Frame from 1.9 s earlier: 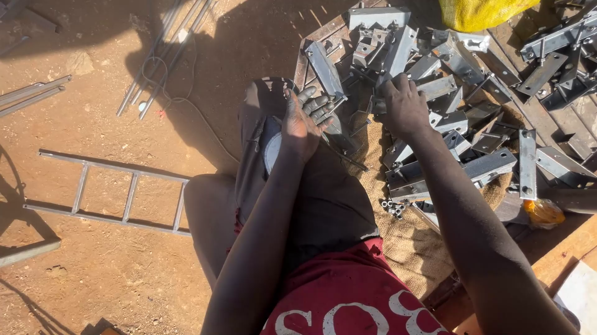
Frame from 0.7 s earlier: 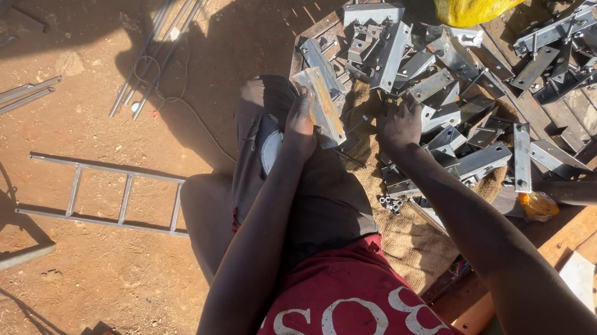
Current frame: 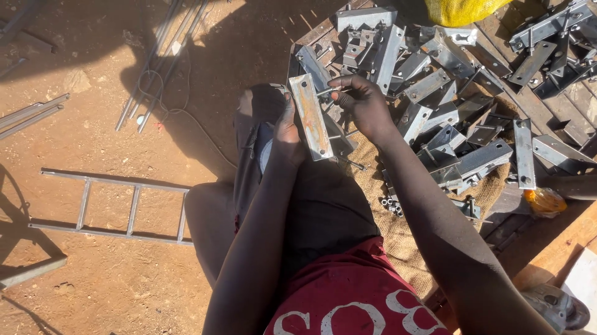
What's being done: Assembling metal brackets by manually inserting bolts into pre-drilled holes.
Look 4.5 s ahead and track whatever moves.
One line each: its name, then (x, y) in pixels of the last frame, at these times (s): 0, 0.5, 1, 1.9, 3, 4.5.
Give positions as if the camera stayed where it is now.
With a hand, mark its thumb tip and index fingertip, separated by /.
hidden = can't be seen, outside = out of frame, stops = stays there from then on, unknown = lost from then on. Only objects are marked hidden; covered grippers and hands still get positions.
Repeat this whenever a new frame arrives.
rust-streaked steel angle bracket: (311, 117) (313, 117) (320, 120) (307, 114) (301, 115) (294, 115)
left hand: (292, 75)/(306, 81) (306, 75)/(307, 78) (314, 84)/(313, 92) (276, 80)/(285, 94) (286, 87)/(302, 88) (290, 88)/(309, 88)
right hand: (330, 93)/(332, 84) (331, 92)/(331, 85) (346, 76)/(340, 100) (354, 94)/(352, 82) (344, 138)/(344, 127) (355, 129)/(351, 114)

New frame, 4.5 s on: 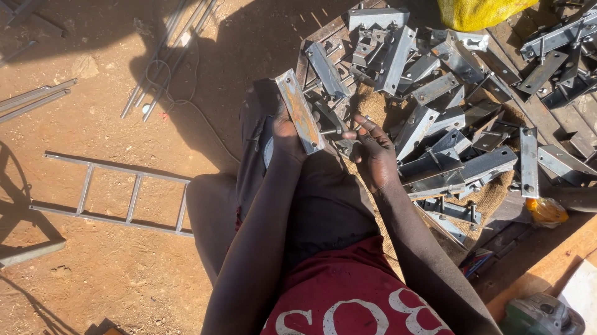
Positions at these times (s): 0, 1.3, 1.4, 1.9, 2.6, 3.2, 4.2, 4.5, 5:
rust-streaked steel angle bracket: (299, 112) (305, 118) (306, 115) (304, 116) (321, 112) (307, 130) (329, 133) (326, 138) (323, 139)
grey steel angle bracket: (431, 167) (431, 167) (431, 167) (431, 167) (431, 167) (416, 166) (404, 176) stops
left hand: (297, 85)/(316, 86) (297, 81)/(318, 92) (299, 81)/(319, 85) (289, 79)/(313, 88) (298, 93)/(301, 94) (288, 109)/(292, 111) (316, 110)/(304, 117) (342, 114)/(327, 109) (342, 136)/(332, 123)
right hand: (360, 129)/(357, 114) (343, 95)/(343, 75) (347, 93)/(348, 74) (353, 99)/(350, 89) (445, 182)/(454, 181) (415, 175)/(442, 174) (362, 203)/(362, 194) (370, 137)/(371, 142) (328, 112)/(335, 108)

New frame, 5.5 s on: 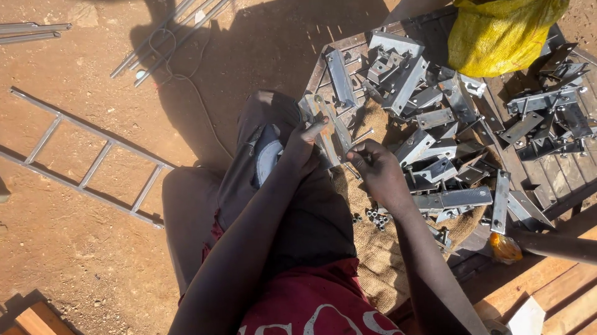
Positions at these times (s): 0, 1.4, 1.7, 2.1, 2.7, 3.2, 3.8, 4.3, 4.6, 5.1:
rust-streaked steel angle bracket: (321, 132) (323, 152) (316, 152) (317, 152) (319, 153) (320, 153) (320, 153) (314, 155) stops
long steel bolt: hidden hidden (328, 133) (333, 134) (333, 119) (333, 121) (334, 122) (326, 121) stops
long steel bolt: hidden hidden (333, 169) (329, 171) (329, 180) (331, 176) (330, 176) (323, 175) stops
left hand: (362, 115)/(336, 108) (313, 106)/(315, 113) (310, 104)/(308, 106) (316, 106)/(314, 108) (325, 111)/(322, 111) (327, 123)/(322, 109) (323, 110)/(323, 107) (310, 132)/(308, 119) (307, 132)/(304, 128) (316, 131)/(316, 115)
right hand: (351, 152)/(352, 154) (355, 224)/(354, 213) (345, 217)/(343, 208) (374, 178)/(364, 176) (342, 120)/(350, 118) (341, 125)/(350, 107) (355, 108)/(344, 130) (355, 125)/(353, 107) (361, 125)/(358, 111) (333, 127)/(345, 106)

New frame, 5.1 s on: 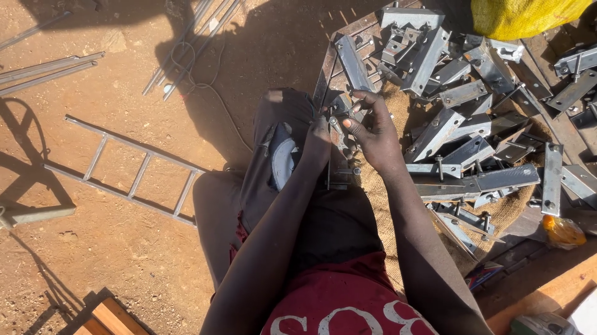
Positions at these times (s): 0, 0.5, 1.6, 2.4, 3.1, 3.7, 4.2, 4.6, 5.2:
rust-streaked steel angle bracket: (334, 151) (334, 150) (333, 150) (334, 152) (324, 146) (356, 144) stops
long steel bolt: (340, 114) (341, 115) (343, 117) (344, 117) (325, 110) hidden hidden hidden hidden
long steel bolt: (346, 171) (348, 172) (346, 174) (348, 175) (340, 157) (367, 130) (364, 129) (364, 125) (365, 133)
left hand: (332, 123)/(331, 106) (336, 116)/(333, 97) (340, 121)/(340, 106) (338, 122)/(339, 112) (320, 120)/(324, 121) (374, 131)/(372, 131) (366, 122)/(365, 118) (372, 120)/(372, 117) (368, 131)/(357, 117)
right hand: (344, 119)/(354, 95) (358, 117)/(362, 95) (361, 108)/(358, 110) (352, 115)/(356, 119) (333, 175)/(340, 169) (375, 130)/(376, 149) (368, 125)/(368, 120) (388, 116)/(375, 118) (371, 131)/(370, 121)

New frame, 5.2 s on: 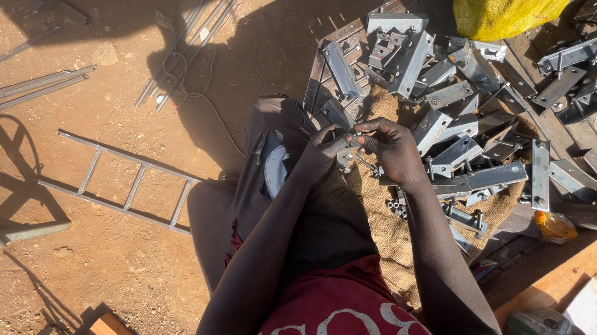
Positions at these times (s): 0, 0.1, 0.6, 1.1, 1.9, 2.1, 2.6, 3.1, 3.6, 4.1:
rust-streaked steel angle bracket: (344, 152) (343, 153) (346, 153) (348, 152) (347, 153) (346, 153) (346, 152) (346, 151) (335, 115) (339, 63)
left hand: (355, 137)/(344, 123) (358, 138)/(346, 125) (352, 140)/(351, 129) (356, 140)/(352, 130) (356, 140)/(351, 129) (360, 142)/(356, 133) (355, 140)/(352, 132) (351, 140)/(344, 129) (303, 109)/(309, 113) (294, 108)/(317, 106)
right hand: (357, 138)/(356, 128) (358, 139)/(357, 130) (380, 123)/(367, 112) (365, 135)/(367, 114) (380, 131)/(375, 120) (379, 129)/(370, 117) (378, 129)/(371, 115) (374, 129)/(370, 115) (344, 131)/(345, 132) (366, 134)/(367, 131)

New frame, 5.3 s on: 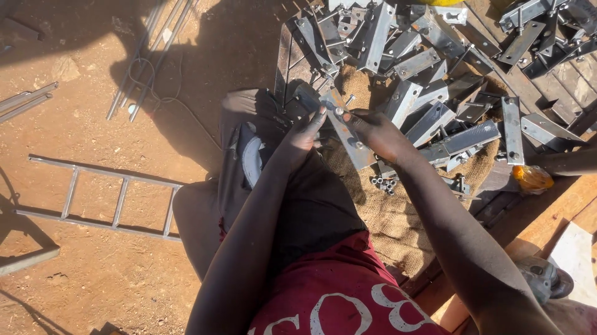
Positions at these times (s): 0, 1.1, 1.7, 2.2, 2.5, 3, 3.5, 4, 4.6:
grey steel angle bracket: (347, 128) (280, 123) (306, 119) (301, 123) (291, 119) (296, 113) (299, 125) (299, 126) (304, 124)
dark steel bolt: (339, 111) hidden (312, 96) (308, 95) (305, 94) hidden hidden hidden hidden
left hand: (326, 106)/(331, 111) (299, 94)/(293, 97) (315, 116)/(310, 114) (315, 115)/(310, 109) (306, 106)/(303, 106) (302, 108)/(300, 110) (300, 112)/(296, 111) (299, 112)/(296, 110) (296, 114)/(293, 117)
right hand: (342, 111)/(340, 118) (337, 152)/(336, 143) (316, 101)/(316, 92) (306, 102)/(305, 95) (320, 100)/(307, 91) (334, 138)/(331, 132) (335, 143)/(334, 139) (333, 155)/(331, 134) (383, 203)/(368, 189)

